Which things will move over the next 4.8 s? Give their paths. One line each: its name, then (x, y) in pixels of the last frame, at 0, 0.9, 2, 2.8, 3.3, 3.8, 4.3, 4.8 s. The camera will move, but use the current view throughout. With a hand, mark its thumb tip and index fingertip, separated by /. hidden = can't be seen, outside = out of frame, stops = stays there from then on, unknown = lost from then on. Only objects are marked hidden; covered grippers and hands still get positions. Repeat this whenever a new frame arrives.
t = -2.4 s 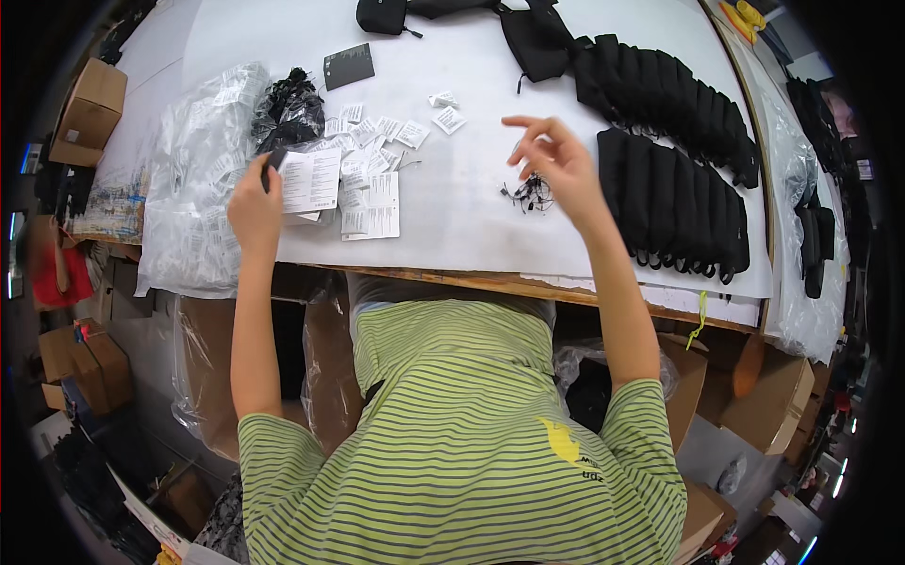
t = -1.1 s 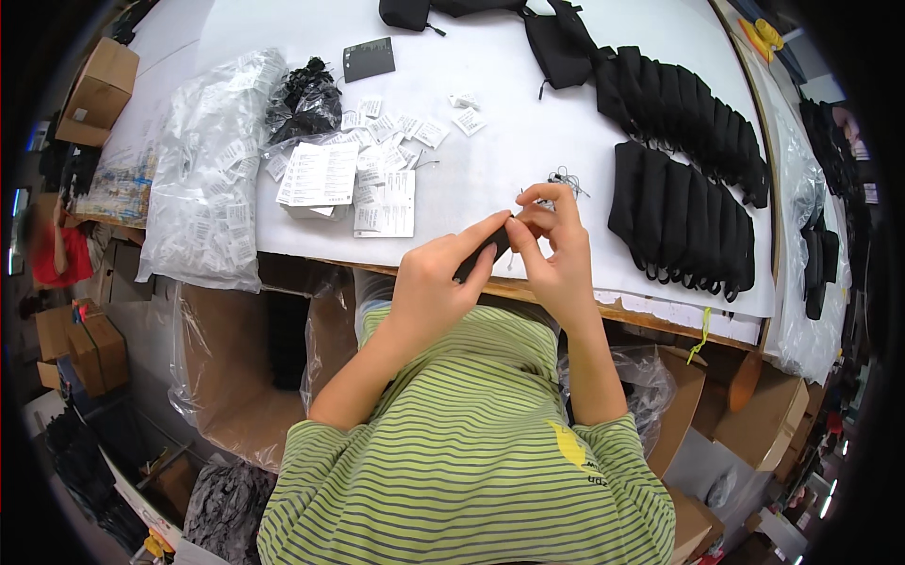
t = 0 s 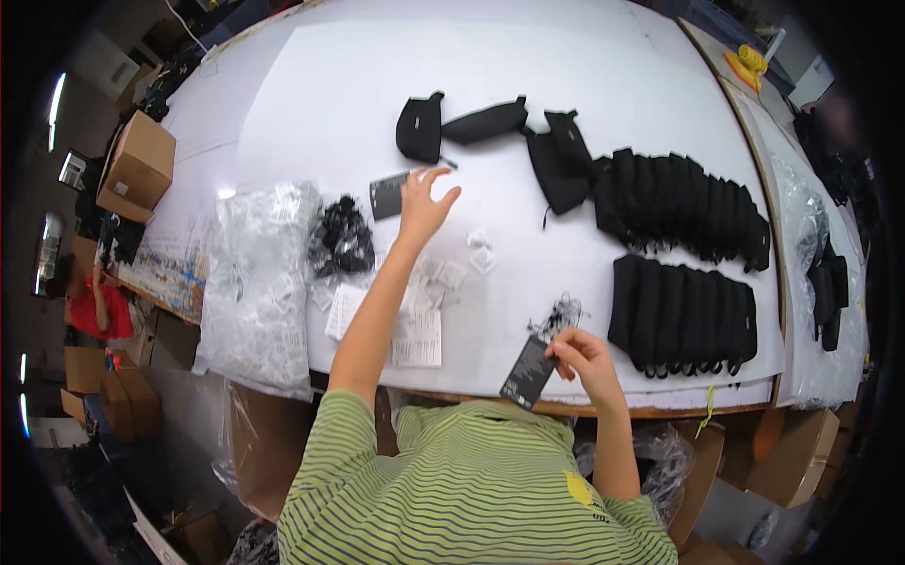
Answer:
black zippered pouch: (485, 121) (474, 275) (443, 322) (437, 315) (440, 322) (446, 319) (447, 318) (451, 330)
black zippered pouch: (419, 129) (423, 269) (452, 260) stops
black and white hang tag: (527, 373) (529, 372) (485, 402) (491, 391) (498, 390) (499, 389) (500, 391) hidden
left hand: (457, 192)/(447, 172) (467, 236)/(446, 238) (461, 381)/(463, 372) (477, 363)/(476, 363) (482, 379)/(480, 375) (483, 375)/(481, 374) (485, 377)/(480, 376) (503, 419)/(500, 412)
right hand: (555, 345)/(551, 354) (557, 346)/(549, 354) (481, 387)/(478, 377) (485, 373)/(491, 371) (520, 362)/(520, 357) (507, 364)/(508, 368) (500, 367)/(503, 368) (482, 347)/(494, 305)

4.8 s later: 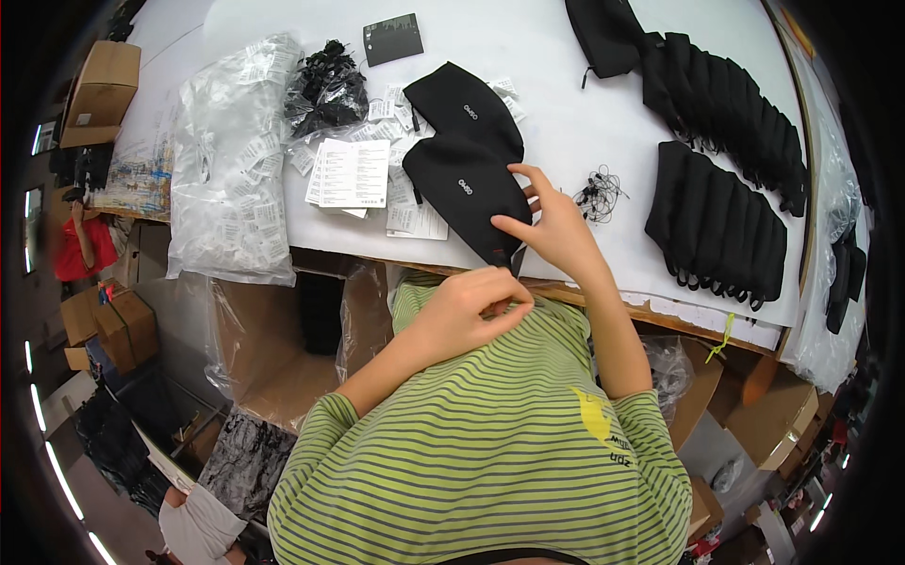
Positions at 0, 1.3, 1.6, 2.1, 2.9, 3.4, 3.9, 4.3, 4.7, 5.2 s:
black zippered pouch: (467, 194) (490, 220) (492, 234) (493, 267) (509, 300) (507, 282) (512, 268) (523, 240) (474, 200) (480, 188)
black and white hang tag: hidden (516, 260) (512, 274) (671, 202) (591, 181) hidden hidden hidden hidden hidden
left hand: (525, 312)/(522, 303) (467, 247)/(457, 231) (465, 252)/(455, 242) (465, 288)/(458, 281) (483, 314)/(476, 300) (498, 301)/(500, 285) (399, 160)/(398, 147) (504, 215)/(506, 199) (457, 199)/(460, 169) (471, 185)/(459, 153)
right hand: (501, 218)/(518, 168) (543, 282)/(528, 258) (522, 303)/(519, 264) (696, 244)/(665, 208) (605, 182)/(591, 209) (527, 294)/(549, 285) (541, 302)/(554, 287) (545, 270)/(558, 261) (526, 255)/(537, 235) (582, 216)/(573, 242)

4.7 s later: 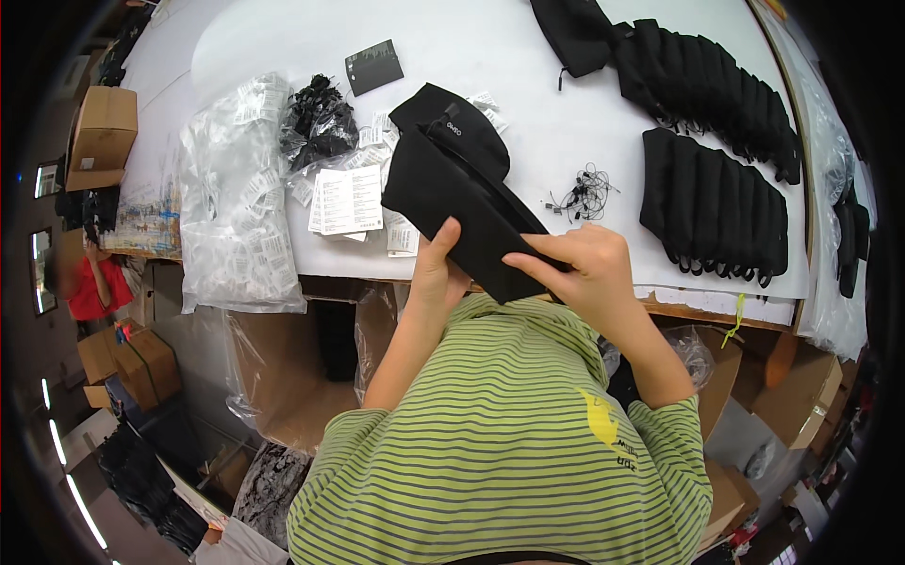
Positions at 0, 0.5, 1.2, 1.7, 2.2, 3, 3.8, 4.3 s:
black zippered pouch: (464, 212) (481, 197) (443, 194) (524, 245) (508, 234) (474, 217) (523, 249) (544, 191)
left hand: (449, 213)/(451, 185) (460, 198)/(447, 170) (423, 199)/(405, 172) (502, 228)/(498, 193) (493, 209)/(498, 193) (441, 168)/(463, 164) (465, 242)/(457, 197) (397, 179)/(446, 160)
right hand: (517, 258)/(527, 238) (571, 215)/(566, 242) (542, 247)/(559, 246) (548, 192)/(541, 168) (544, 214)/(552, 207) (504, 284)/(512, 272) (575, 239)/(570, 206) (596, 179)/(582, 196)

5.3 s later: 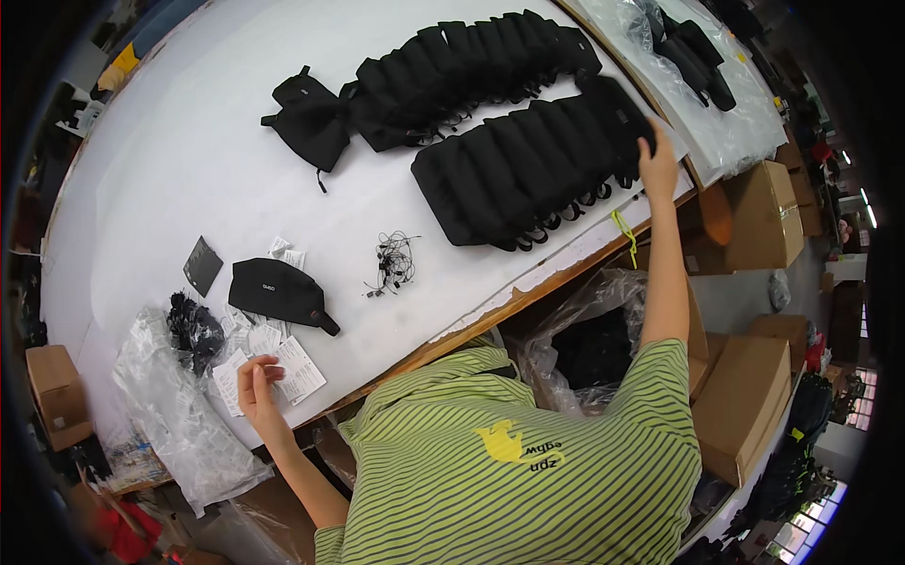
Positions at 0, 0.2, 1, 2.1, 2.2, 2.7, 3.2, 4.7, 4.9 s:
black zippered pouch: (619, 120) (597, 134) (569, 148) stops
black and white hang tag: (235, 381) (235, 381) (248, 374) (218, 372) (224, 369) (244, 353) (239, 359) (209, 357) (255, 343)
thin black tag string: hidden hidden hidden hidden hidden (412, 203) (400, 230) (381, 264) (358, 284)
left hand: (255, 368)/(265, 361) (233, 375)/(220, 367) (275, 384)/(239, 375) (250, 369)/(197, 377) (252, 369)/(199, 377) (272, 356)/(215, 368) (265, 359)/(212, 368) (224, 358)/(181, 358) (260, 352)/(244, 339)
right hand: (642, 138)/(652, 118) (613, 153)/(616, 129) (381, 283)/(388, 277) (428, 178)/(432, 171) (424, 181)/(425, 174) (424, 195)/(421, 196) (413, 216)/(414, 215) (392, 249)/(393, 250) (330, 306)/(334, 301)

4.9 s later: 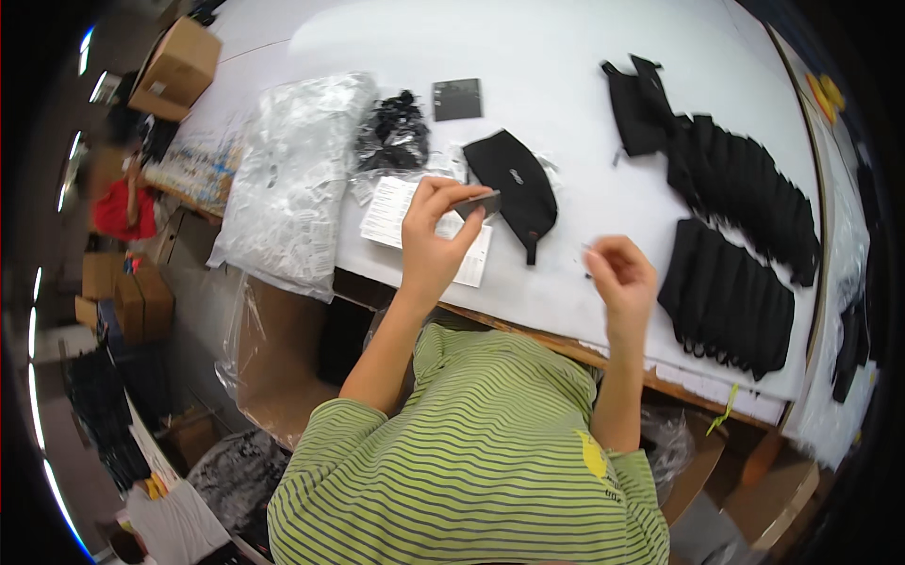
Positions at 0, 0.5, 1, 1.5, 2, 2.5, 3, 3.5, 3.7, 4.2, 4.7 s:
black zippered pouch: (515, 181) (515, 181) (515, 181) (515, 181) (515, 181) (514, 182) (519, 201) (525, 212) (524, 217) (518, 220) (513, 217)
black and white hang tag: (478, 205) (526, 257) (525, 252) (523, 297) (560, 301) (571, 305) (542, 274) (538, 286) (539, 291) (542, 288) (558, 294)
thin black tag string: (613, 260) (547, 248) (547, 243) (542, 267) hidden hidden hidden hidden hidden (562, 277) hidden
left hand: (477, 216)/(478, 193) (526, 260)/(536, 244) (526, 256)/(534, 239) (533, 267)/(533, 267) (533, 267)/(553, 263) (533, 258)/(546, 255) (536, 262)/(538, 249) (537, 277)/(543, 264) (537, 280)/(540, 272) (539, 262)/(538, 266) (551, 282)/(546, 283)
right hand: (587, 253)/(591, 253) (553, 260)/(560, 256) (552, 252)/(558, 247) (546, 272)/(550, 272) (575, 286)/(582, 290) (584, 281)/(588, 288) (556, 271)/(560, 271) (552, 281)/(557, 277) (551, 285)/(555, 282) (582, 272)/(590, 267) (564, 272)/(566, 276)

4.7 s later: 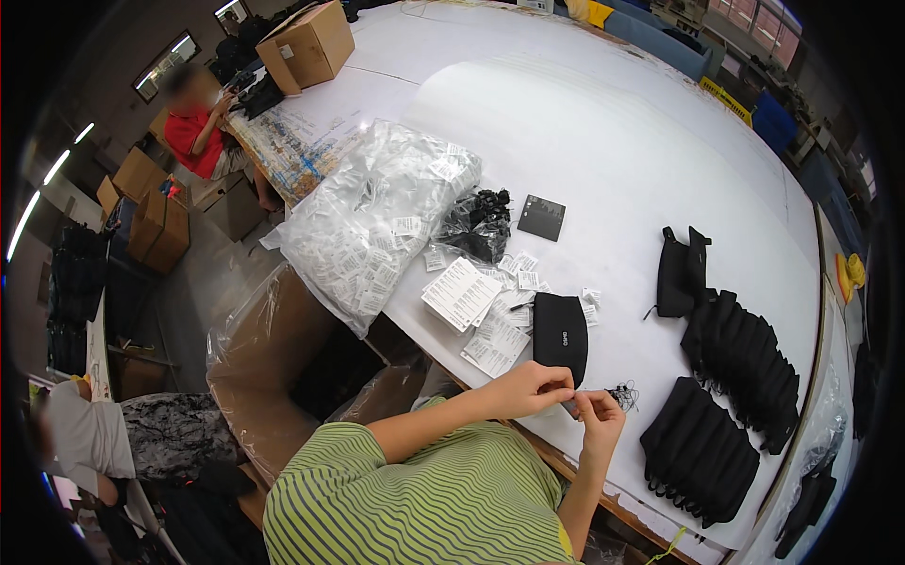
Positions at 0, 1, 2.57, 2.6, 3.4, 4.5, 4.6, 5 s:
black zippered pouch: (560, 336) (561, 336) (562, 386) (562, 386) (555, 394) (514, 374) (522, 406) (514, 455)
black and white hang tag: (571, 408) hidden (550, 433) (550, 433) (548, 441) (648, 445) (664, 454) (631, 445)
thin black tag string: hidden hidden hidden hidden hidden (601, 428) (610, 442) (586, 462)
left hand: (570, 397)/(564, 397) (572, 408)/(565, 404) (544, 391)/(554, 381) (544, 393)/(553, 383) (528, 405)/(541, 396) (495, 389)/(493, 374) (495, 415)/(494, 398) (492, 456)/(487, 439)
right hand: (579, 393)/(579, 397) (576, 403)/(576, 408) (588, 413)/(585, 404) (588, 414)/(585, 404) (586, 413)/(585, 403) (646, 460)/(650, 455) (668, 463)/(664, 457) (642, 437)/(631, 443)

